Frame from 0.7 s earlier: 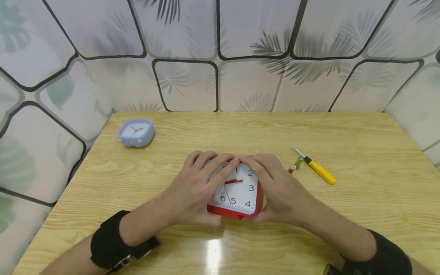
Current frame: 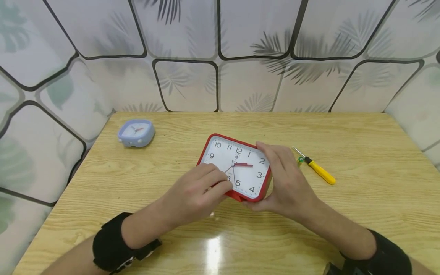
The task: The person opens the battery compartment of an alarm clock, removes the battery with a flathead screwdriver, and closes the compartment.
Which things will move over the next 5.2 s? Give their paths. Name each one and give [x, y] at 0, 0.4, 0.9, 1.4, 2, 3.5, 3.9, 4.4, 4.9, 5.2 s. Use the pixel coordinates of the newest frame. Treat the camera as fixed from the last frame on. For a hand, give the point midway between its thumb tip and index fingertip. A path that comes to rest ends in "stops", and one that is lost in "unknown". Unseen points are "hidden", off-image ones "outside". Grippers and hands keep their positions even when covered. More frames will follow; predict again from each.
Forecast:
red square alarm clock: [234, 167] [232, 171] [230, 169] [226, 164] [206, 148] [186, 151] [186, 151] [186, 151] [188, 145] [187, 144]
left hand: [230, 187] [226, 187] [224, 182] [220, 177] [203, 163] [181, 165] [176, 164] [175, 163] [175, 157] [181, 164]
right hand: [249, 174] [247, 178] [245, 176] [244, 175] [245, 174] [287, 165] [287, 163] stops

